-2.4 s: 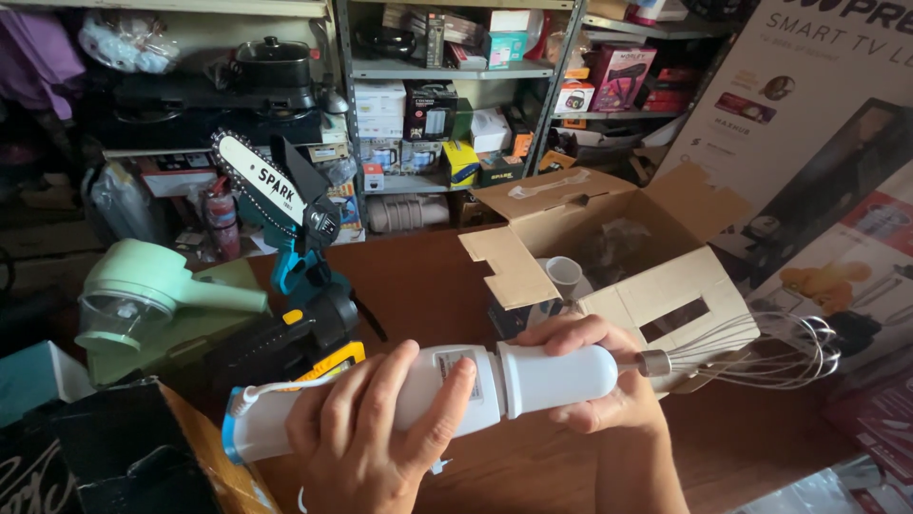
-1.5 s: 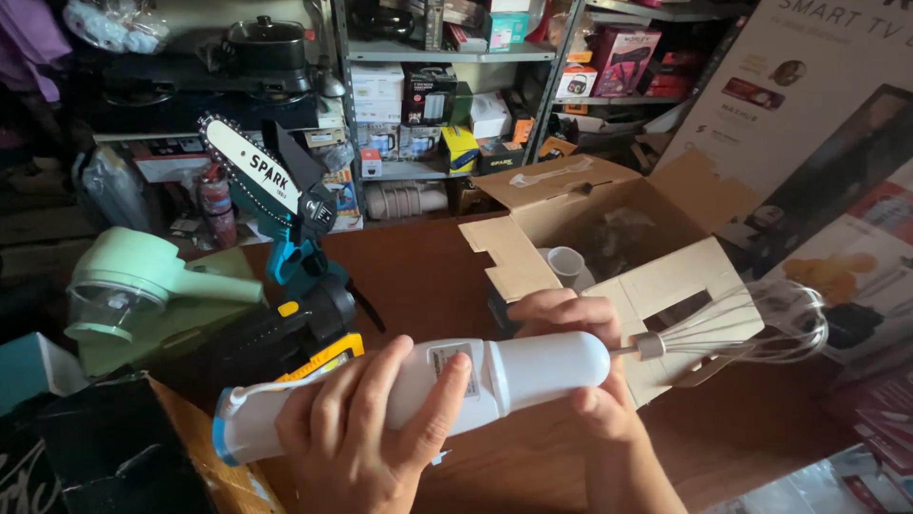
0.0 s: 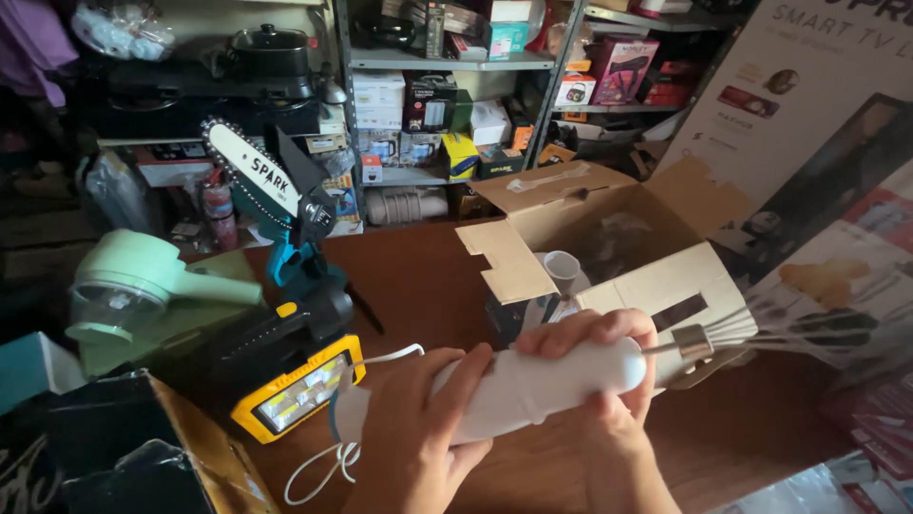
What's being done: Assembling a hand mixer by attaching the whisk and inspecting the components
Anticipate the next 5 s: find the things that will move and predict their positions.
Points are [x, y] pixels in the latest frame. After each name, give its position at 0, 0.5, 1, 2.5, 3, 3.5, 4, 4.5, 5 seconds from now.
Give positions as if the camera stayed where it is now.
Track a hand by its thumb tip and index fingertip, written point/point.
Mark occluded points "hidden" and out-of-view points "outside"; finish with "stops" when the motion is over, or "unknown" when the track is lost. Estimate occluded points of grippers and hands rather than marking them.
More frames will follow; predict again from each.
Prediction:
white hand mixer motor body with cord: [435, 404] [503, 413] [500, 425] [490, 408] [495, 408] [429, 373] [478, 403] [458, 426] [458, 426]
wire whisk attachment with white base: [606, 368] [598, 336] [556, 312] [577, 340] [557, 317] [394, 256] [465, 331] [424, 349] [419, 340]
left hand: [481, 429]/[483, 354] [534, 452]/[509, 365] [522, 456]/[503, 380] [501, 422]/[493, 354] [528, 442]/[496, 362] [450, 384]/[399, 310] [446, 373]/[426, 278] [457, 336]/[444, 338] [453, 328]/[441, 327]
right hand: [600, 400]/[598, 342] [592, 349]/[581, 315] [579, 338]/[542, 263] [551, 346]/[556, 325] [555, 372]/[513, 283] [435, 460]/[412, 317] [461, 435]/[452, 354] [444, 459]/[440, 392] [440, 457]/[452, 402]

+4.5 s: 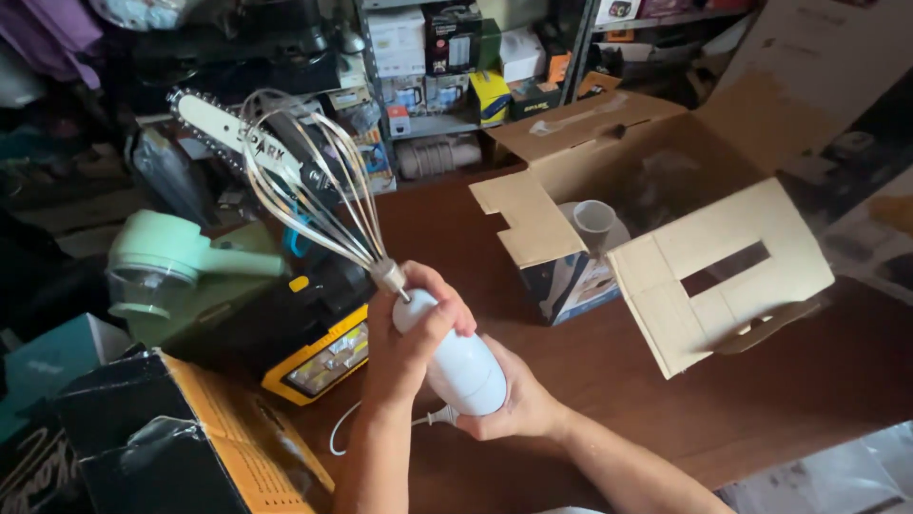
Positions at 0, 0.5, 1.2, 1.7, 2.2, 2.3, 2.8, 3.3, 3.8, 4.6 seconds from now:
white hand mixer motor body with cord: [476, 385] [476, 385] [483, 371] [494, 364] stops
wire whisk attachment with white base: [422, 317] [418, 308] [423, 311] [451, 292] [444, 287] [446, 284] [444, 281] [463, 274] [461, 274] [451, 278]
left hand: [456, 302]/[444, 304] [452, 294]/[441, 292] [470, 311]/[444, 286] [482, 314]/[430, 264] [490, 309]/[422, 260] [488, 305]/[420, 258] [487, 301]/[423, 256] [508, 325]/[453, 253] [497, 313]/[451, 254] [485, 310]/[441, 251]
right hand: [462, 417]/[457, 351] [457, 416]/[470, 361] [461, 403]/[486, 331] [463, 393]/[490, 326] [462, 399]/[482, 333] [461, 400]/[482, 335] [459, 397]/[485, 333] [461, 392]/[487, 335] [463, 390]/[490, 328] [463, 393]/[490, 327]

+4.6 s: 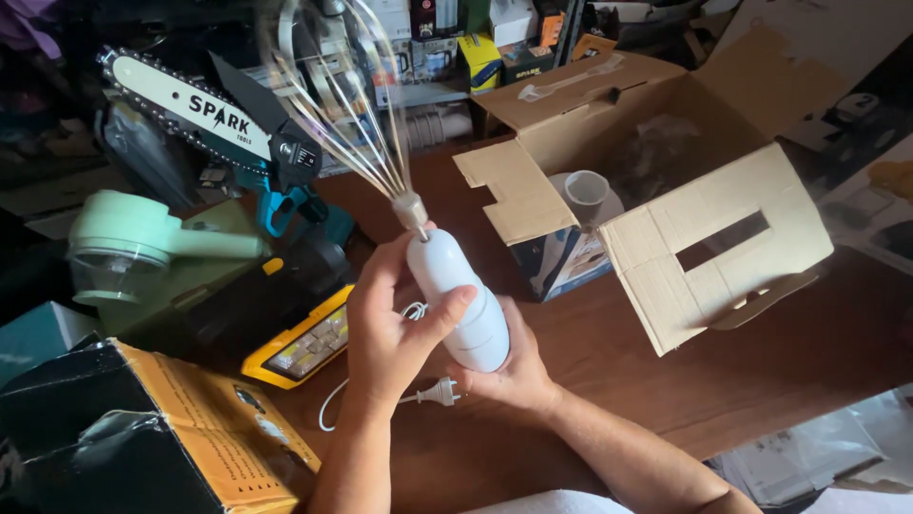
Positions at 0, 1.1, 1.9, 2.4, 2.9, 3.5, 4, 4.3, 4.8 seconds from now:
white hand mixer motor body with cord: [481, 341] [484, 380] [472, 345] [475, 347] [504, 326] stops
wire whisk attachment with white base: [435, 258] [419, 266] [400, 244] [389, 242] [395, 251] [390, 247] [400, 244] [409, 243] [416, 243]
left hand: [471, 291]/[424, 229] [392, 299]/[429, 231] [401, 268]/[389, 207] [386, 266]/[383, 208] [350, 254]/[427, 225] [353, 238]/[407, 220] [368, 245]/[409, 221] [385, 247]/[418, 220] [398, 255]/[421, 217]
right hand: [452, 374]/[479, 306] [453, 407]/[467, 388] [449, 379]/[474, 306] [461, 385]/[466, 301] [475, 367]/[491, 305] [473, 368]/[492, 292] [471, 365]/[488, 299] [472, 370]/[486, 280] [476, 368]/[493, 295]

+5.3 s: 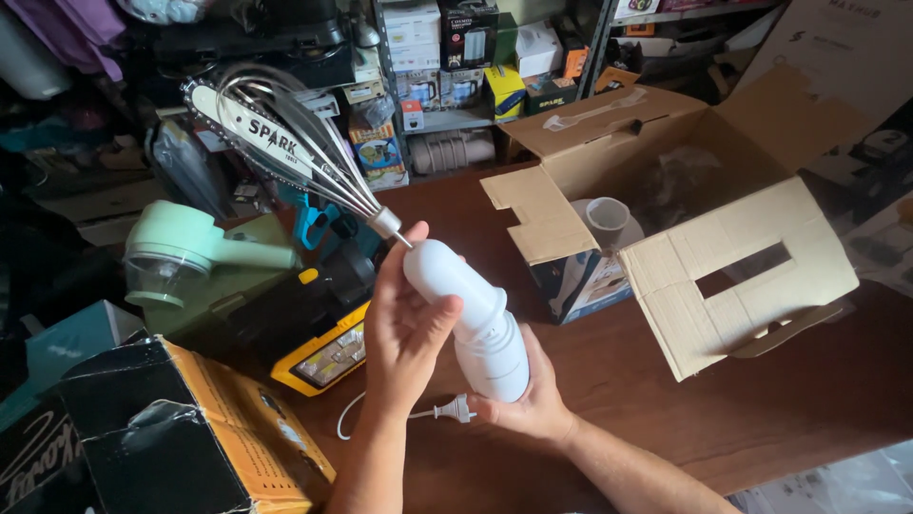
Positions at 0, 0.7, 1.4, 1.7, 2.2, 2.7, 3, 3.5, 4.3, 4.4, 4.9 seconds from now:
white hand mixer motor body with cord: [495, 363] [495, 366] [492, 366] [501, 377] [527, 372] [531, 385] [527, 392] [488, 399] [517, 367] [528, 368] [565, 400]
wire whisk attachment with white base: [437, 271] [460, 283] [411, 273] [405, 272] [410, 277] [414, 280] [410, 285] [388, 300] [415, 360] [427, 345] [472, 270]
left hand: [455, 306]/[420, 235] [488, 314]/[446, 253] [433, 304]/[380, 244] [433, 303]/[375, 244] [433, 306]/[379, 251] [439, 310]/[385, 252] [447, 309]/[382, 252] [405, 296]/[389, 273] [382, 377]/[434, 322] [390, 349]/[450, 310] [434, 246]/[476, 244]
right hand: [472, 399]/[492, 332] [472, 397]/[489, 338] [482, 407]/[482, 319] [519, 397]/[470, 338] [552, 365]/[470, 361] [542, 396]/[466, 365] [527, 410]/[461, 360] [504, 440]/[467, 370] [521, 421]/[513, 326] [526, 422]/[521, 321] [577, 462]/[558, 364]

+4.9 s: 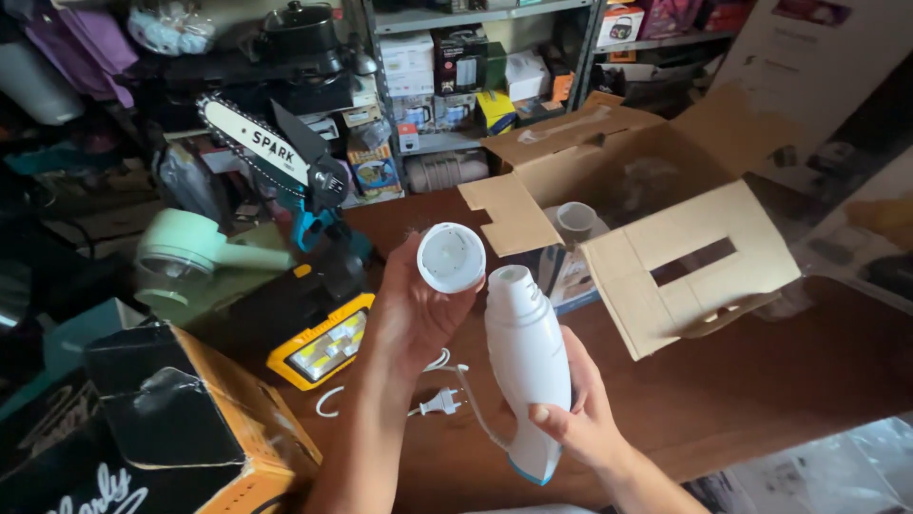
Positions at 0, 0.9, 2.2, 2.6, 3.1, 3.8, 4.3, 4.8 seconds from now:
white hand mixer motor body with cord: [528, 364] [591, 369] [595, 360] [595, 361] [597, 362] [589, 366] [574, 376] [571, 376]
wire whisk attachment with white base: [449, 257] [473, 247] [497, 223] [473, 228] [482, 240] [498, 247] [503, 262] [513, 274]
left hand: [416, 235]/[453, 236] [455, 241]/[485, 218] [471, 211]/[499, 206] [445, 218]/[479, 205] [452, 223]/[486, 213] [488, 266]/[498, 219] [507, 273]/[507, 236] [548, 282]/[525, 256]
right hand: [535, 411]/[525, 338] [612, 413]/[584, 345] [618, 408]/[581, 343] [622, 410]/[583, 347] [624, 409]/[580, 340] [620, 400]/[562, 343] [602, 406]/[559, 361] [592, 408]/[560, 361]

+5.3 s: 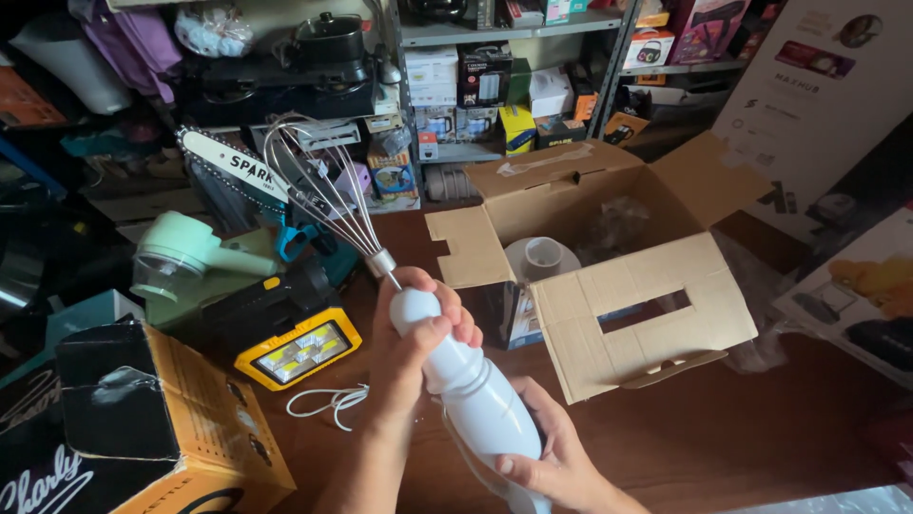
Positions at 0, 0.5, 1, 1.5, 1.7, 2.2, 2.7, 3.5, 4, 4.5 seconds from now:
white hand mixer motor body with cord: [494, 424] [499, 417] [495, 411] [497, 414] [500, 413] [490, 417] [490, 421] [492, 418] [499, 411] [506, 404]
wire whisk attachment with white base: [417, 314] [437, 304] [437, 312] [437, 312] [441, 313] [420, 310] [425, 315] [421, 307] [426, 294] [425, 288]
left hand: [451, 318]/[431, 294] [440, 316]/[448, 269] [460, 316]/[445, 295] [457, 315]/[447, 290] [439, 326]/[448, 269] [448, 317]/[421, 289] [453, 316]/[429, 295] [429, 294]/[422, 288] [391, 265]/[424, 261] [388, 260]/[441, 261]
right hand: [500, 461]/[490, 403] [503, 451]/[495, 393] [495, 451]/[494, 391] [496, 452]/[495, 390] [497, 450]/[499, 389] [488, 460]/[493, 390] [485, 464]/[489, 389] [495, 457]/[489, 395] [506, 452]/[497, 394] [518, 444]/[502, 390]

